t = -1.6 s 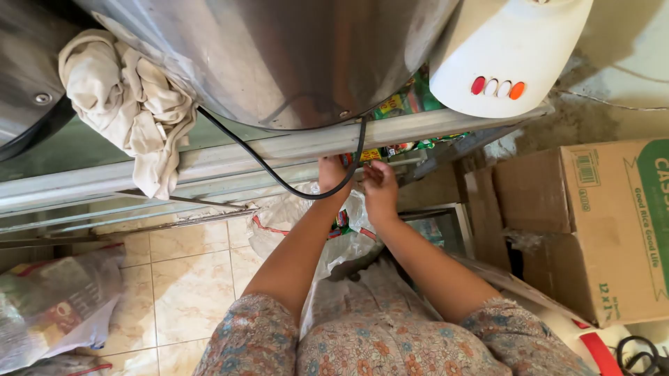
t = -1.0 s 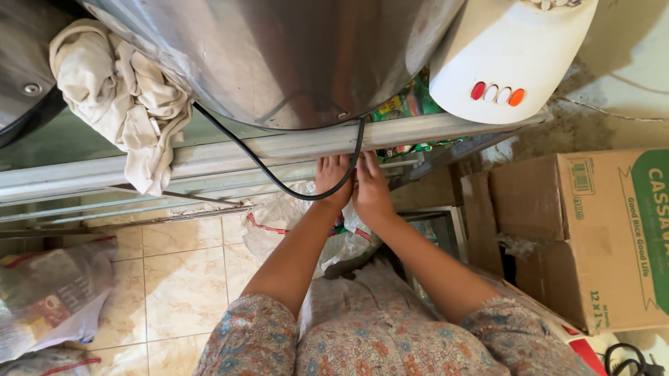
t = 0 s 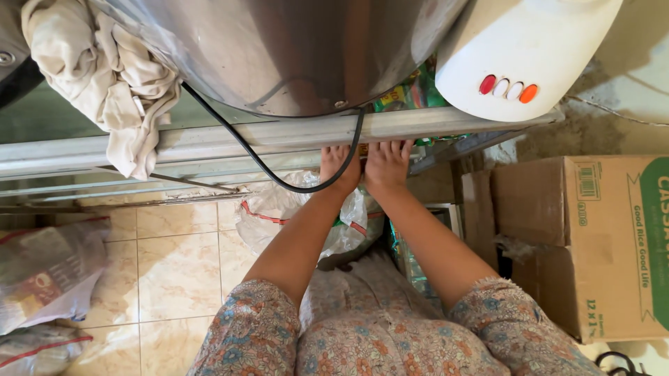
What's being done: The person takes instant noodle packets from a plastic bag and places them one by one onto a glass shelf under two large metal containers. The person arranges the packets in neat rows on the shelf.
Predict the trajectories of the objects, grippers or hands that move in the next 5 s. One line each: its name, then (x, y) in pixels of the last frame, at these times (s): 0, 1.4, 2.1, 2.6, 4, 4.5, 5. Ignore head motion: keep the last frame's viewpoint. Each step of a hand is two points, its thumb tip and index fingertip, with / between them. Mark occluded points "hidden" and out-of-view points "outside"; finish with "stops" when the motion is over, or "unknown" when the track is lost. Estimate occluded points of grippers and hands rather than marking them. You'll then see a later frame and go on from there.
green instant noodle packet: (363, 150) (390, 148) (390, 148) (390, 148) (390, 148) (390, 148) hidden
green instant noodle packet: hidden (349, 207) (339, 222) (337, 223) (368, 180) (364, 165) (359, 159)
left hand: (354, 159)/(351, 139) (342, 241)/(337, 218) (326, 228)/(325, 217) (325, 229)/(321, 219) (357, 194)/(349, 189) (354, 175)/(348, 171) (348, 168)/(339, 152)
right hand: (370, 157)/(375, 130) (345, 238)/(344, 220) (330, 237)/(330, 227) (329, 246)/(332, 228) (376, 201)/(382, 180) (373, 181)/(378, 164) (372, 170)/(384, 150)

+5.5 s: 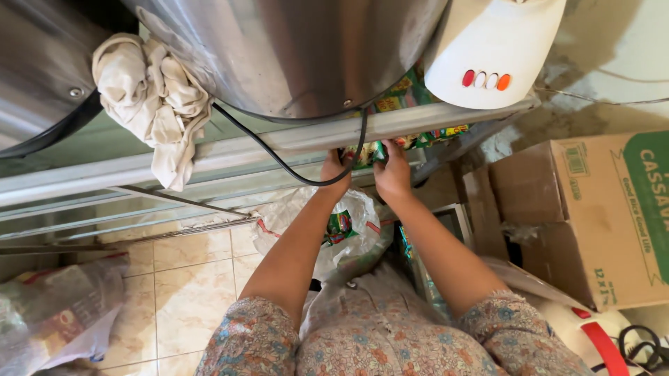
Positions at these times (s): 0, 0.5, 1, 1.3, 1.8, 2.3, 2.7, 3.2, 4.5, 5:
left hand: (349, 155)/(342, 144) (365, 169)/(345, 144) (369, 159)/(352, 139) (367, 139)/(360, 132) (371, 145)/(361, 128) (368, 142)/(360, 126) (359, 153)/(353, 143) (334, 219)/(333, 204) (319, 249)/(318, 236) (331, 242)/(328, 239)
right hand: (378, 162)/(384, 138) (381, 160)/(383, 137) (377, 163)/(384, 135) (370, 158)/(376, 130) (370, 155)/(373, 121) (377, 154)/(373, 132) (374, 159)/(371, 133) (350, 236)/(337, 206) (344, 252)/(341, 236) (334, 251)/(331, 237)

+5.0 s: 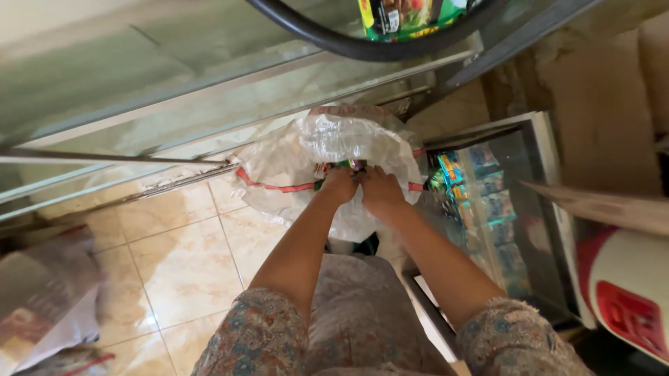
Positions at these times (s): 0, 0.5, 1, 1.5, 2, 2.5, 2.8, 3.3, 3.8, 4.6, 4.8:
green instant noodle packet: (350, 166) (351, 170) (352, 173) (393, 180) (446, 144) (431, 128) (425, 120) (436, 127) (429, 104) (425, 97) (421, 100)
left hand: (358, 178)/(352, 174) (357, 174)/(353, 173) (353, 183)/(350, 184) (384, 206)/(380, 198) (434, 184)/(410, 127) (427, 180)/(375, 111) (416, 161)/(377, 112) (440, 176)/(383, 124) (426, 134)/(373, 82) (433, 112)/(381, 52) (443, 118)/(371, 52)
right hand: (368, 195)/(361, 175) (368, 189)/(361, 168) (369, 208)/(370, 173) (410, 204)/(416, 166) (464, 189)/(493, 127) (451, 181)/(471, 105) (448, 167)/(470, 91) (469, 174)/(481, 101) (453, 146)/(471, 59) (465, 113)/(460, 57) (431, 112)/(446, 24)

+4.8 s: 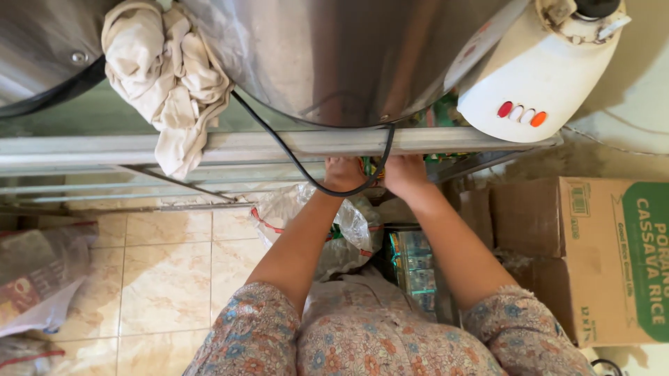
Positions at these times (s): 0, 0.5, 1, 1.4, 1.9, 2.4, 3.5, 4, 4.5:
green instant noodle packet: (372, 167) (368, 158) (365, 155) (368, 150) (370, 147) (370, 143) (386, 139) stops
left hand: (380, 179)/(353, 141) (373, 173)/(349, 138) (362, 171)/(346, 132) (357, 156)/(355, 128) (361, 151)/(357, 125) (365, 149)/(361, 124) (346, 199)/(340, 160) (303, 247)/(305, 242) (315, 238)/(318, 232)
right hand: (375, 173)/(387, 137) (378, 175)/(381, 141) (382, 161)/(377, 131) (380, 153)/(379, 128) (381, 150)/(381, 128) (375, 150)/(377, 125) (382, 188)/(389, 155) (349, 247)/(352, 226) (330, 241)/(327, 232)

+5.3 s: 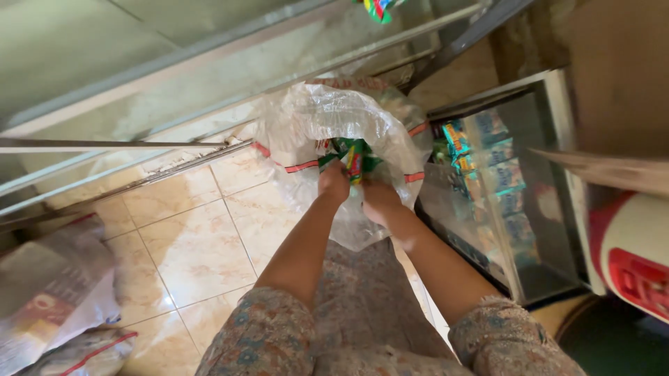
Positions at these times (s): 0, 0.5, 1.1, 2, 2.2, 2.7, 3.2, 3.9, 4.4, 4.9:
green instant noodle packet: (353, 161) (367, 181) (456, 158) (494, 120) (504, 102) (514, 57) (513, 33) (521, 18) (529, 17) (500, 14)
left hand: (349, 174)/(346, 171) (361, 196)/(357, 190) (445, 199)/(414, 139) (469, 161)/(422, 95) (460, 144)/(431, 90) (457, 88)/(422, 33) (455, 47)/outside (422, 51)/(417, 27) (437, 46)/(414, 15) (460, 61)/outside
right hand: (364, 203)/(363, 186) (375, 217)/(385, 159) (462, 185)/(462, 132) (489, 156)/(504, 86) (497, 139)/(520, 63) (514, 81)/(552, 2) (530, 39)/(553, 1) (519, 39)/(539, 22) (519, 39)/outside (466, 66)/outside

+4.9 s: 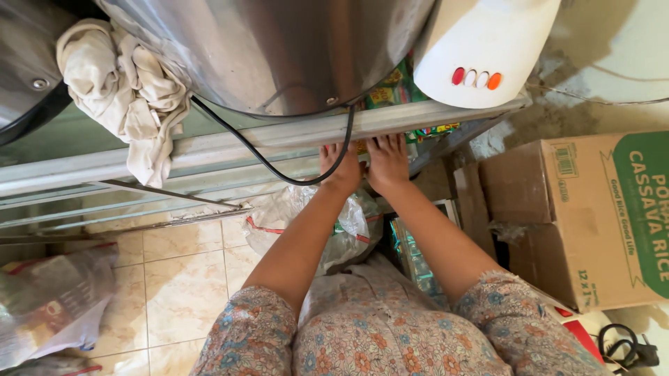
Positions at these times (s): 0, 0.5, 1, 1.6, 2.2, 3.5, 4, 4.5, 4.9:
left hand: (362, 165)/(351, 138) (359, 167)/(349, 136) (358, 162)/(331, 134) (346, 178)/(339, 138) (325, 223)/(320, 192) (327, 251)/(321, 224) (327, 240)/(323, 231) (334, 239)/(326, 231) (340, 236)/(333, 233)
right hand: (365, 168)/(368, 133) (374, 161)/(372, 136) (368, 164)/(369, 131) (358, 172)/(355, 136) (347, 214)/(334, 189) (336, 256)/(338, 231) (327, 238)/(325, 228) (339, 247)/(347, 228) (339, 240)/(345, 227)

